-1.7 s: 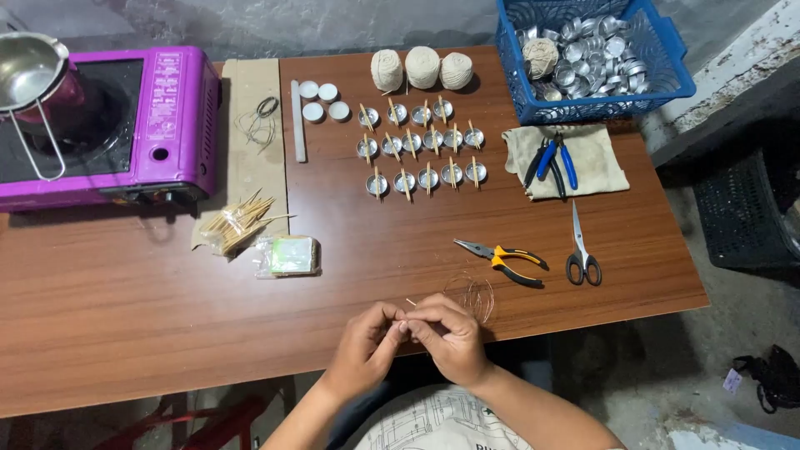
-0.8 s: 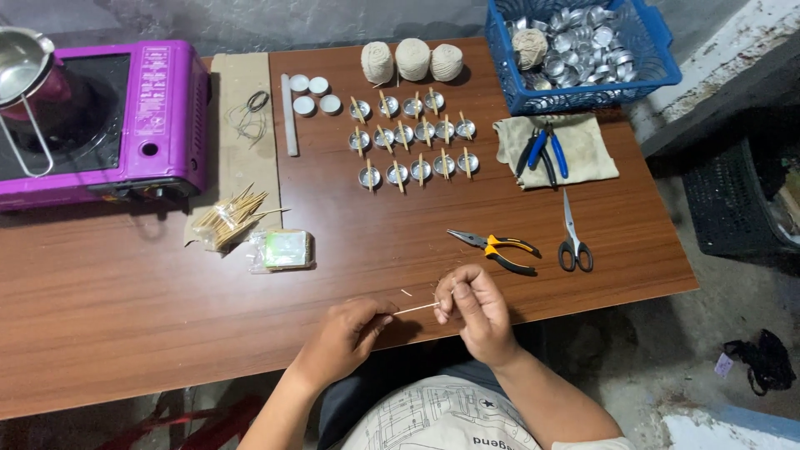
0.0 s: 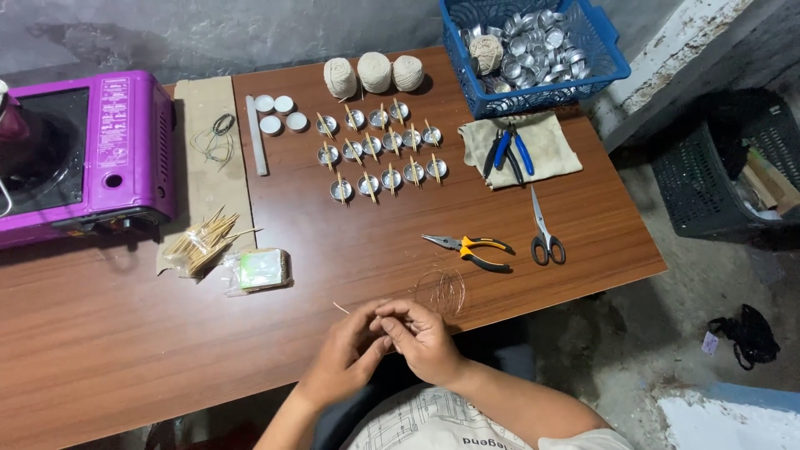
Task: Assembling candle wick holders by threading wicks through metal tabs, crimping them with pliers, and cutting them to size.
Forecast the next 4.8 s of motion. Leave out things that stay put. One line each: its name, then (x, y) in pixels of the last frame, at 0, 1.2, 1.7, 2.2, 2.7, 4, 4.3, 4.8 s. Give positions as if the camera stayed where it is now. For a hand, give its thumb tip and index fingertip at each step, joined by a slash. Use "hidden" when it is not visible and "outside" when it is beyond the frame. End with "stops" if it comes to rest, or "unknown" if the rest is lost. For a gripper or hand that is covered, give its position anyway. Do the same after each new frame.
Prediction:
black-handled scissors: (542, 231) (542, 231) (542, 231) (542, 231) (541, 229) (388, 314) (379, 318) (381, 319)
left hand: (389, 339)/(392, 303) (366, 250)/(366, 244) (363, 250)/(366, 245) (367, 252)/(369, 247) (362, 247)/(367, 243) (341, 242)/(344, 235) stops
right hand: (384, 322)/(380, 317) (470, 254)/(464, 241) (493, 254)/(479, 235) (492, 252)/(483, 234) (543, 248)/(547, 225) (407, 344)/(372, 314) (403, 340)/(367, 319) (382, 359)/(366, 327)

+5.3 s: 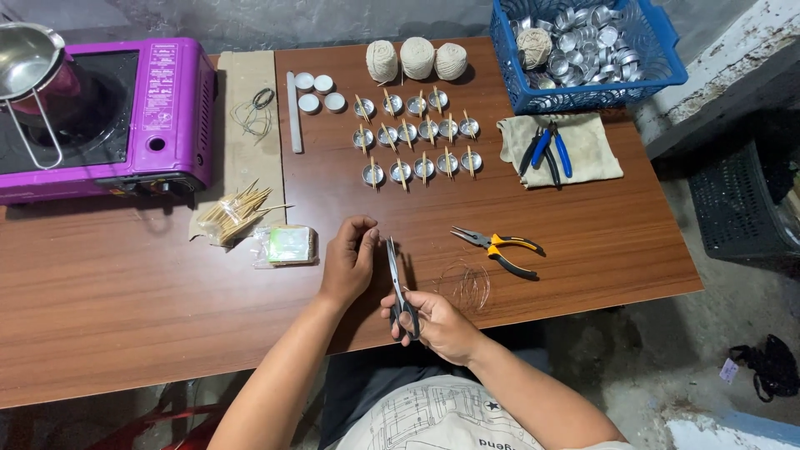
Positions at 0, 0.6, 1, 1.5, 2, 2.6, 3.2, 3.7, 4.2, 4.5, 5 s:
black-handled scissors: (400, 294) (397, 288) (397, 287) (398, 286) (399, 298) (566, 229) (573, 233) (575, 239) stops
long white wick string: (378, 239) (378, 237) (378, 236) (379, 235) hidden hidden (341, 228) stops
left hand: (373, 230)/(376, 225) (372, 232)/(375, 229) (376, 235)/(378, 230) (375, 236)/(377, 230) (360, 229)/(362, 225) (390, 253)/(394, 244) (385, 243)/(386, 241) stops
right hand: (395, 310)/(381, 301) (390, 302)/(380, 297) (389, 303)/(382, 298) (388, 304)/(382, 298) (387, 319)/(383, 305) (568, 261)/(571, 248) (576, 251)/(577, 232) (471, 296)/(471, 273) (455, 307)/(477, 258) (470, 287)/(473, 259) (494, 269)/(495, 249)

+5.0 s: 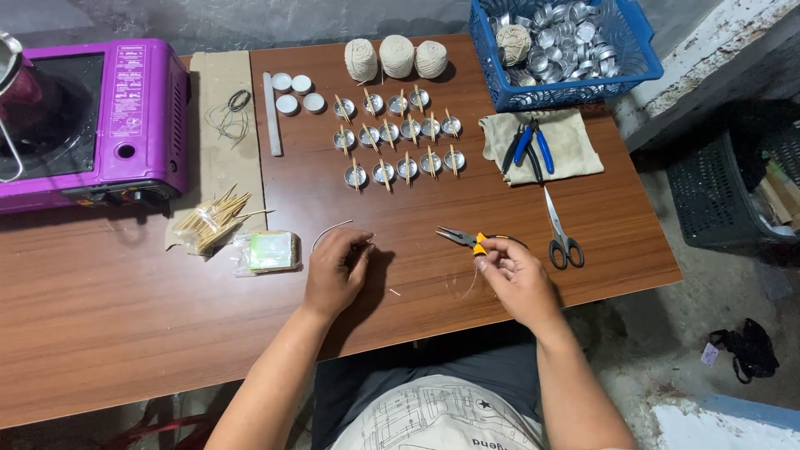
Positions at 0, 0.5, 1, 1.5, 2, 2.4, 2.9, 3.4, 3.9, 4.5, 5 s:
coil of thin copper wire: (465, 280) (496, 259) (512, 213) (531, 212) stops
small aluminium tealight cup: hidden hidden hidden hidden hidden (564, 6) (525, 43) (399, 245) (395, 247) stops
left hand: (370, 246)/(371, 236) (368, 246)/(370, 236) (371, 247)/(374, 241) (378, 249)/(377, 240) (377, 247)/(376, 239) (376, 248)/(375, 239) (369, 245)/(362, 234) (362, 250)/(366, 241) (376, 254)/(373, 237) (381, 261)/(381, 246) (380, 260)/(383, 251)
right hand: (481, 266)/(482, 246) (503, 248)/(506, 231) (527, 217)/(528, 191) (550, 52)/(552, 40) (532, 61)/(539, 56) (557, 9)/outside (533, 40)/(533, 38) (394, 259)/(390, 228) (387, 256)/(384, 230) (389, 254)/(388, 253) (394, 249)/(393, 247)

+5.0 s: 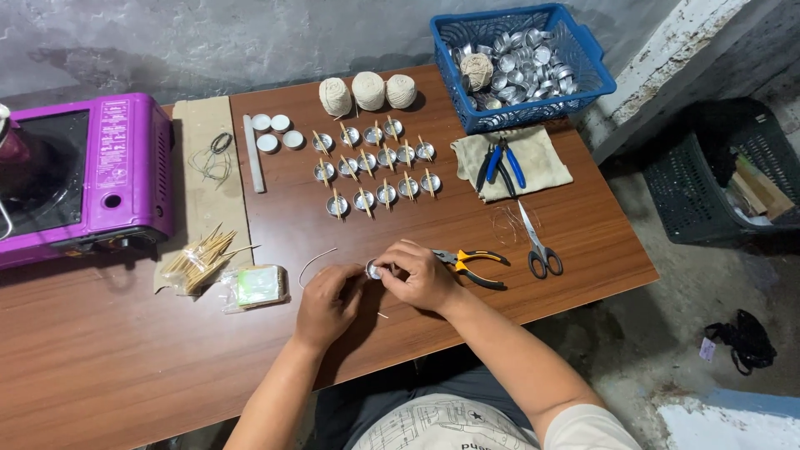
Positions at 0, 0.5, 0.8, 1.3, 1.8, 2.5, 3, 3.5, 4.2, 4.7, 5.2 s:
short white wick piece: hidden hidden hidden (364, 272) (403, 263) (382, 258) (401, 267) (409, 276) (377, 277) (356, 279) (356, 279)
coil of thin copper wire: (506, 224) (500, 232) (496, 237) (499, 241) (437, 284) (500, 222) (496, 218) stops
left hand: (364, 281)/(366, 272) (363, 280)/(365, 271) (362, 281)/(365, 272) (356, 271)/(363, 263) (387, 265)/(390, 266) (375, 254)/(378, 252) (400, 266)/(404, 266) (409, 273)/(412, 273) (378, 277)/(378, 274) (235, 245)/(228, 231) (217, 238)/(219, 236)
right hand: (376, 270)/(374, 267) (488, 222)/(499, 202) (496, 223)/(493, 219) (508, 226)/(497, 223) (444, 274)/(436, 276) (488, 207)/(489, 210) (492, 254)/(465, 224) (409, 256)/(404, 260) stops

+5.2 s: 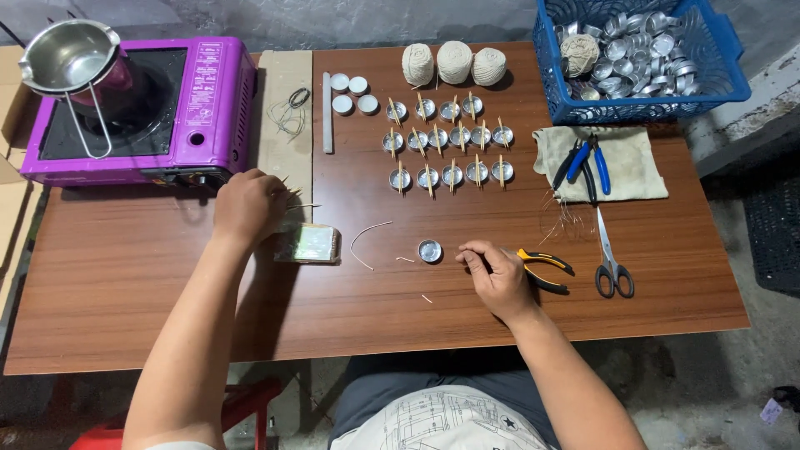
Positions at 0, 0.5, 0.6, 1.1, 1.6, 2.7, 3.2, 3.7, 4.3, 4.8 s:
wooden toothpick wick holder: hidden (269, 179) (271, 172) (385, 210) (389, 221) (414, 249) (414, 246) (411, 250) (408, 252) (409, 241)
left hand: (279, 194)/(282, 192) (263, 169)/(265, 164) (272, 172)/(271, 165) (383, 220)/(386, 206) (389, 229)/(392, 221) (410, 260)/(412, 250) (408, 259)/(413, 245) (410, 258)/(414, 243) (409, 259)/(410, 245) (404, 252)/(403, 241)
right hand: (465, 248)/(459, 250) (462, 250)/(457, 250) (465, 250)/(460, 240) (444, 258)/(434, 246) (405, 258)/(412, 267) (421, 243)/(417, 236) (420, 244)/(417, 232) (417, 245)/(410, 240) (410, 246)/(405, 252) (412, 252)/(421, 241)

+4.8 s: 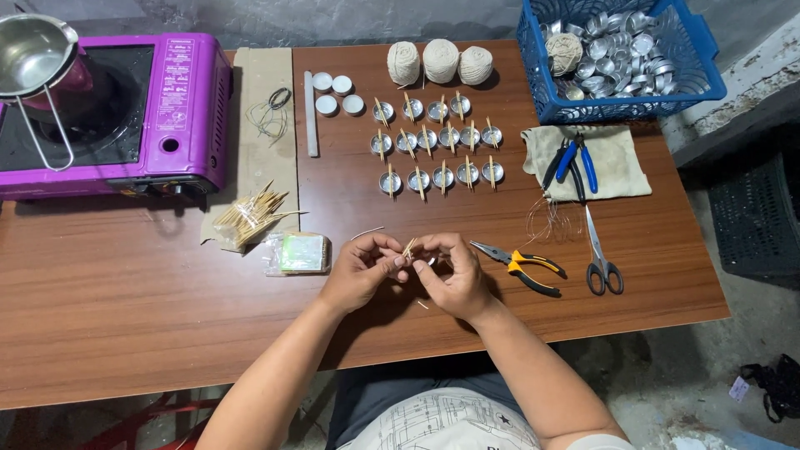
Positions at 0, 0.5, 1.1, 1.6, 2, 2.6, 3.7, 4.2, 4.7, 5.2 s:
short white wick piece: (408, 256) (411, 256) (410, 254) (410, 254) (411, 256) (412, 257) (418, 258) (431, 266) (430, 263) (433, 273)
wooden toothpick wick holder: (409, 249) (413, 252) (413, 252) (411, 249) (413, 253) (414, 253) (418, 258) (431, 266) (430, 263) (434, 272)
left hand: (403, 260)/(401, 248) (408, 262)/(406, 253) (409, 262)/(409, 258) (406, 257)/(408, 254) (408, 260)/(410, 257) (408, 261)/(411, 261) (414, 265)/(417, 267) (421, 271)/(424, 273) (422, 272)/(425, 273) (428, 279)/(431, 279)
right hand: (413, 261)/(422, 249) (411, 254)/(407, 250) (411, 253)/(408, 254) (417, 258)/(410, 245) (413, 252)/(408, 251) (410, 253)/(412, 261) (444, 263)/(434, 252) (437, 268)/(438, 248) (444, 269)/(442, 255) (436, 276)/(432, 274)

